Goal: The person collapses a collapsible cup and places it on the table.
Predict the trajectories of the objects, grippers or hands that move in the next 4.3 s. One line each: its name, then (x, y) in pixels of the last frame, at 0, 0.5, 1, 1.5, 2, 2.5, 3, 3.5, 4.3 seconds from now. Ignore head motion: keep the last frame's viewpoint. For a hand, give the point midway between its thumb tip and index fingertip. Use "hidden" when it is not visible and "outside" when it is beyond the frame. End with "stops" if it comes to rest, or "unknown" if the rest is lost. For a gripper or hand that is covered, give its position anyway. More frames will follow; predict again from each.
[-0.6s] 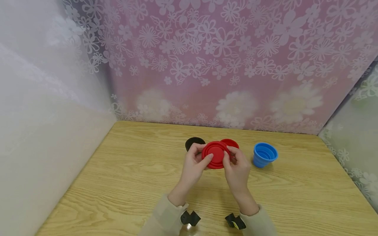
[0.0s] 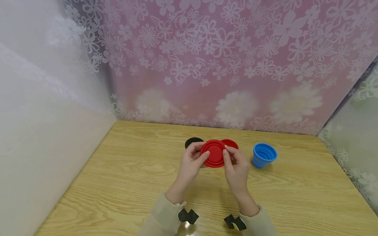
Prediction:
red collapsible cup: (214, 153) (212, 152) (211, 152) (211, 153) (210, 151) (210, 150) (211, 149) stops
left hand: (213, 148) (209, 146) (206, 145) (206, 148) (205, 147) stops

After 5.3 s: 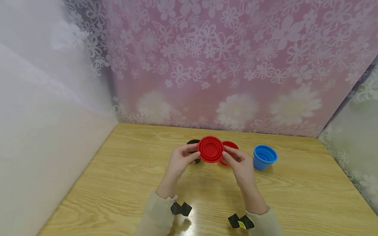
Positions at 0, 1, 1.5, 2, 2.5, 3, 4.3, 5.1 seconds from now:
red collapsible cup: (210, 149) (188, 151) (173, 154) (168, 155) (167, 154) stops
left hand: (204, 149) (183, 152) (169, 155) (164, 155) (162, 153) (162, 154) (157, 153) (177, 157)
right hand: (227, 149) (203, 151) (187, 153) (181, 155) (177, 155) (176, 156) (177, 156) (195, 164)

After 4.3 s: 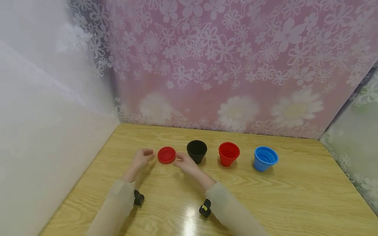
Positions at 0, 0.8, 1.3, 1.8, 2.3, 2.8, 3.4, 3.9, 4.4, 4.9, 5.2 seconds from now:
black collapsible cup: (197, 151) (197, 151) (197, 151) (197, 151) (197, 151) (197, 151) (202, 154) (205, 156) (208, 157) (213, 157) (213, 158)
left hand: (159, 153) (178, 158) (186, 157) (191, 152) (194, 152) (195, 152) (197, 150) (201, 146) (204, 145) (209, 145) (210, 148)
right hand: (178, 157) (196, 165) (208, 161) (209, 152) (207, 151) (207, 151) (213, 150) (218, 147) (220, 146) (224, 145) (224, 147)

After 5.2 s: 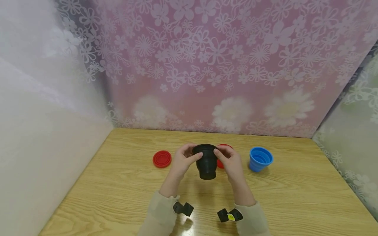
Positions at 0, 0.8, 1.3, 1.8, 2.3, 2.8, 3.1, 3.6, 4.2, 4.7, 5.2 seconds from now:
black collapsible cup: (206, 161) (204, 163) (206, 162) (209, 160) (209, 159) (207, 156) (206, 155) (203, 151) (209, 149) (201, 148) (205, 147)
left hand: (205, 150) (203, 151) (204, 149) (202, 152) (203, 150) (203, 150) (203, 149) (199, 146) stops

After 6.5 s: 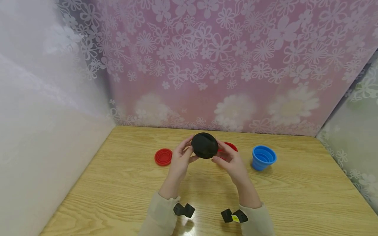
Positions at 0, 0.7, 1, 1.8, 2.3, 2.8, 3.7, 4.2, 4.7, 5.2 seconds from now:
black collapsible cup: (204, 146) (207, 146) (208, 149) (208, 150) (208, 155) (207, 161) stops
left hand: (198, 140) (199, 143) (201, 148) (204, 145) (204, 149) (204, 152) (209, 150) stops

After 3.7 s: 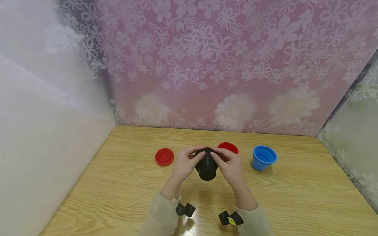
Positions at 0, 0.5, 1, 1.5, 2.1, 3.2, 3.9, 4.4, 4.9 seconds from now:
black collapsible cup: (207, 163) (206, 163) (206, 162) (206, 162) (207, 159) (207, 160) (207, 159) (210, 157) (210, 156)

